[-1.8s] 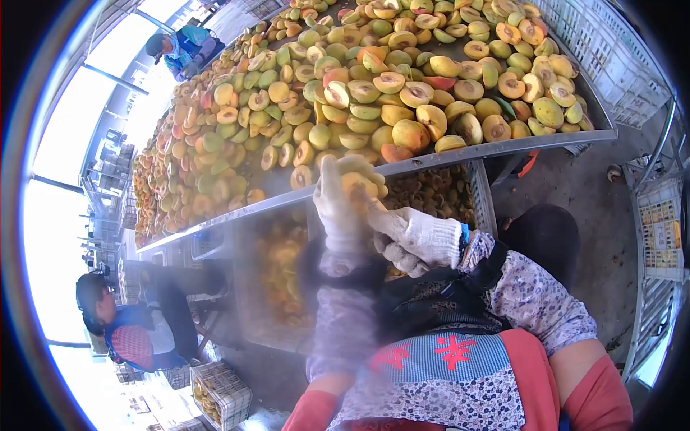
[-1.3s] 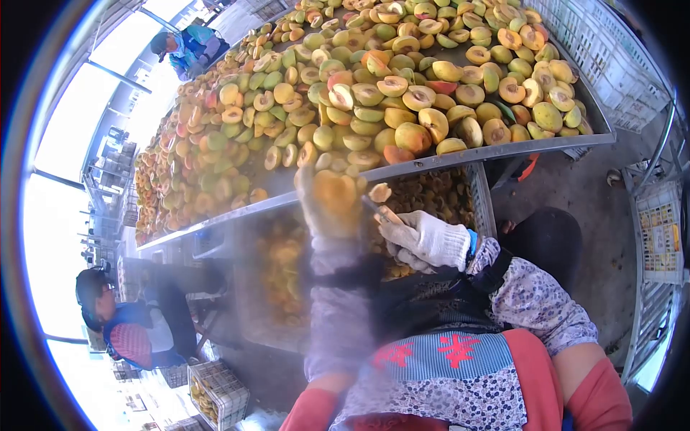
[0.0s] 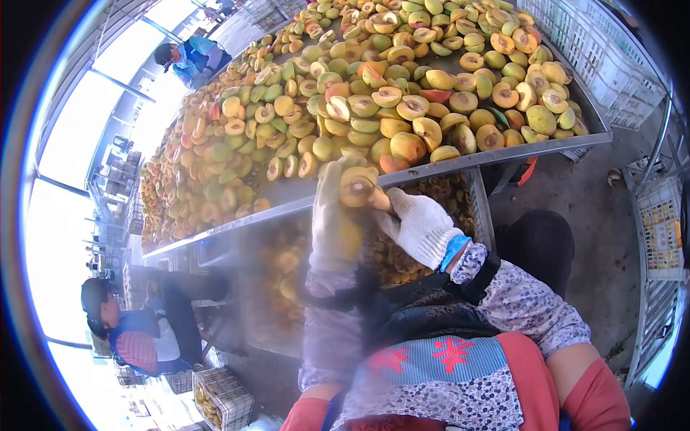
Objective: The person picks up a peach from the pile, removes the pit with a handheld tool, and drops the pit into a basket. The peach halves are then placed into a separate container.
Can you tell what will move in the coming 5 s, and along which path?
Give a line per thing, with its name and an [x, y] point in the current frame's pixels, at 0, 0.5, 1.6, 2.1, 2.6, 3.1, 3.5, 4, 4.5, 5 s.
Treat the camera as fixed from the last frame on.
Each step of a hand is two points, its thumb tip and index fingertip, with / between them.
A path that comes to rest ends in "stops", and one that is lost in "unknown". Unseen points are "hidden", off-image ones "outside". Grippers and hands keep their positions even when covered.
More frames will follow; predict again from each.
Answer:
wooden-handled pitting tool: [376, 198] [375, 213] [387, 222] [386, 226] [384, 228] [384, 236] [376, 247] [390, 254] [409, 246] [406, 234]
yellow peach half: [358, 186] [358, 200] [368, 204] [369, 211] [369, 213] [360, 219] [359, 230] [318, 219] hidden hidden
peach pit: hidden hidden hidden hidden hidden [363, 227] [362, 238] [371, 245] hidden hidden
left hand: [328, 168]/[351, 162] [324, 174]/[361, 180] [342, 166]/[376, 173] [346, 171]/[381, 180] [351, 170]/[381, 183] [323, 184]/[347, 189] [326, 188]/[364, 198] [285, 199]/[300, 188] [308, 276]/[283, 267] [290, 223]/[281, 225]
right hand: [378, 213]/[391, 209] [372, 225]/[387, 230] [378, 233]/[385, 248] [379, 236]/[396, 263] [382, 238]/[395, 270] [374, 253]/[384, 249] [369, 261]/[385, 278] [392, 272]/[399, 263] [406, 258]/[425, 250] [401, 242]/[412, 233]

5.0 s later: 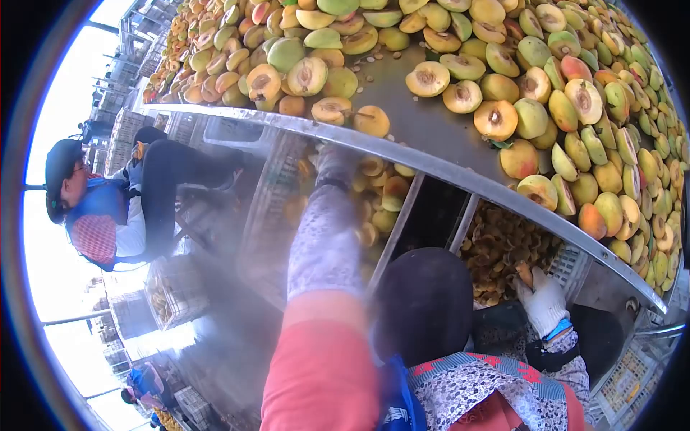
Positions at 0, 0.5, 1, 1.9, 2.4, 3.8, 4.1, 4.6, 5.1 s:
wooden-handled pitting tool: [524, 273] [499, 264] [415, 185] [405, 201] [498, 272] [546, 263] [545, 269] [570, 298] [567, 293]
white plastic crate of peach halves: [329, 215] [329, 215] [333, 217] [334, 215] [320, 241] stops
pale yellow peach half: hidden hidden hidden hidden hidden [579, 270] [584, 266] [589, 280] [438, 260]
left hand: [369, 149]/[350, 141] [331, 268]/[328, 254] [267, 197]/[256, 206] [257, 188]/[251, 197] [397, 62]/[365, 34] [590, 235]/[582, 235] [598, 239]/[589, 235] [608, 244]/[603, 250] [423, 222]/[436, 195]
right hand: [517, 280]/[527, 274] [491, 276]/[498, 266] [397, 199]/[411, 208] [397, 213]/[402, 203] [488, 288]/[499, 271] [545, 287]/[540, 274] [539, 294]/[529, 269] [560, 313]/[543, 341] [561, 314]/[566, 299]

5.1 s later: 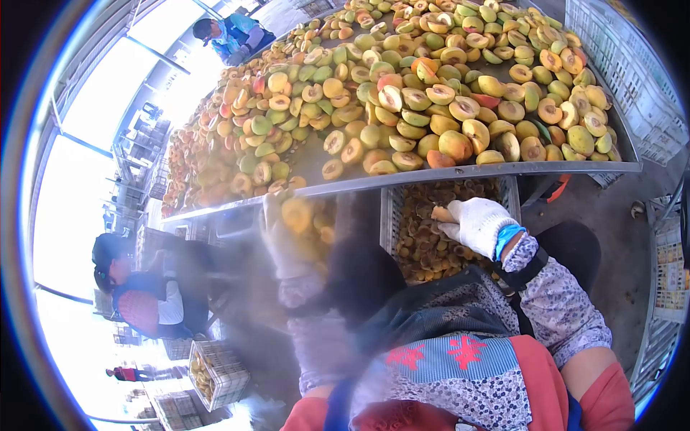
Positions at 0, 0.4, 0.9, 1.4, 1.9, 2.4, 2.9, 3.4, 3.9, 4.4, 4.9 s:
wooden-handled pitting tool: [441, 214] [418, 208] [402, 182] [402, 196] [402, 207] [415, 224] [419, 215] [406, 172] [407, 179] [404, 199] [410, 202]
yellow peach half: [332, 169] [328, 163] [380, 169] [385, 183] [390, 191] [369, 187] hidden hidden hidden hidden hidden
orange peach half: [353, 152] [353, 152] [353, 152] [353, 152] [353, 152] [353, 152] [353, 152] [366, 142] [390, 169] [393, 179] [400, 190]
left hand: [272, 195]/[283, 190] [336, 159]/[312, 155] [353, 140]/[375, 140] [357, 154]/[386, 159] [381, 156]/[398, 159] [336, 162]/[352, 151] [317, 151]/[304, 156] [347, 125]/[351, 125] [358, 144]/[385, 137] [373, 142]/[399, 158] [373, 147]/[397, 175]
right hand: [442, 230]/[452, 221] [419, 223]/[431, 212] [399, 194]/[400, 186] [399, 211]/[400, 204] [394, 220]/[405, 243] [415, 234]/[420, 229] [417, 226]/[434, 220] [400, 191]/[408, 180] [403, 192]/[412, 193] [397, 206]/[403, 219] [402, 207]/[415, 236]

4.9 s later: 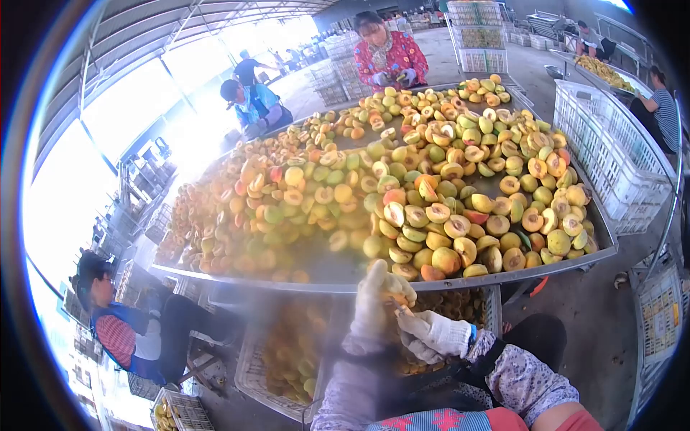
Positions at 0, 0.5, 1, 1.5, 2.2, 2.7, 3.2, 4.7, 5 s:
wooden-handled pitting tool: [405, 311] [413, 314] [415, 310] [410, 325] [419, 327] [426, 309] [409, 299] [402, 307] [407, 309]
orange peach half: [397, 298] [410, 296] [413, 293] [407, 302] [319, 309] hidden hidden hidden hidden
pale yellow peach half: hidden hidden hidden hidden hidden [339, 242] [340, 246] [400, 288] [402, 291]
left hand: [380, 265]/[397, 289] [394, 265]/[415, 287] [399, 265]/[418, 270] [379, 269]/[403, 278] [295, 284]/[310, 279] [326, 239]/[314, 233] [340, 244]/[335, 238] [389, 266]/[402, 272] [395, 267]/[408, 277]
right hand: [399, 315]/[408, 338] [413, 316]/[407, 332] [414, 324]/[402, 323] [406, 327]/[405, 341] [423, 336]/[431, 329] [424, 319]/[437, 316] [406, 314]/[414, 305] [394, 318]/[394, 323] [400, 317]/[401, 336]

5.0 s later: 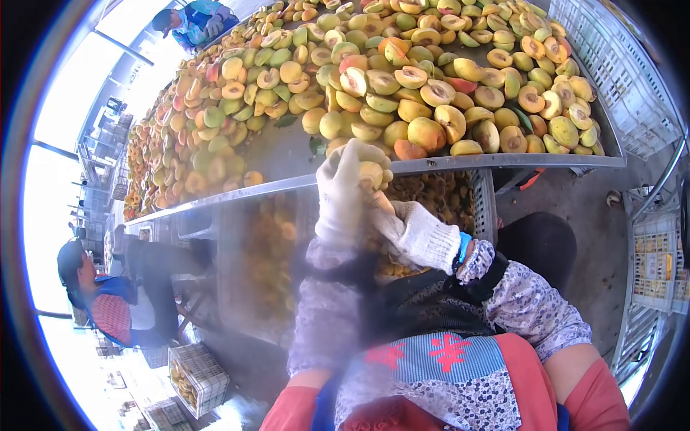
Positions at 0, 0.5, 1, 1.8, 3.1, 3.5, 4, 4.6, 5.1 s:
wooden-handled pitting tool: [379, 200] [376, 204] [392, 219] [389, 191] [389, 187] [396, 188] [389, 182] [384, 190] [391, 192]
golden peach half: hidden hidden hidden hidden [374, 167] [377, 172] [364, 153] [367, 167] [375, 173]
left hand: [355, 142]/[376, 156] [345, 146]/[368, 160] [260, 151]/[254, 143] [303, 117]/[300, 119] [380, 164]/[376, 150] [372, 158]/[376, 153] [361, 135]/[379, 134] [326, 138]/[369, 140] [345, 136]/[381, 150]
right hand: [370, 212]/[376, 238] [379, 222]/[388, 259] [394, 234]/[411, 224] [388, 211]/[401, 202] [389, 202]/[395, 201] [390, 204]/[390, 195] [389, 201]/[385, 217] [377, 197]/[379, 203] [386, 207]/[390, 204]

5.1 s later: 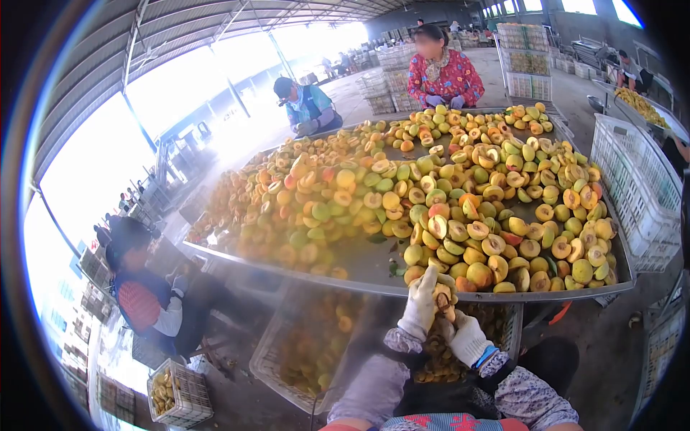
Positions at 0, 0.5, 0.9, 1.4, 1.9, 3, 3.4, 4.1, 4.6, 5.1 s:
wooden-handled pitting tool: [447, 310] [449, 309] [450, 305] [448, 307] [447, 314] [444, 315] [448, 313] [449, 314] [449, 318] [450, 337]
golden peach half: [442, 295] [446, 295] [448, 295] [439, 294] [443, 299] [442, 300] [445, 296] [451, 296] [445, 307] [359, 296]
left hand: [430, 267]/[449, 281] [428, 270]/[452, 281] [443, 277]/[453, 273] [417, 265]/[443, 271] [425, 267]/[454, 284] [433, 270]/[444, 273] [438, 270]/[450, 269] [449, 270]/[457, 283] [445, 276]/[453, 296] [358, 273]/[361, 273]
right hand: [443, 319]/[444, 319] [445, 316]/[447, 318] [445, 314]/[440, 316] [443, 315]/[451, 314] [440, 322]/[443, 322] [438, 319]/[431, 329] [440, 318]/[437, 329] [442, 318]/[438, 330] [444, 324]/[445, 353] [444, 347]/[455, 347]

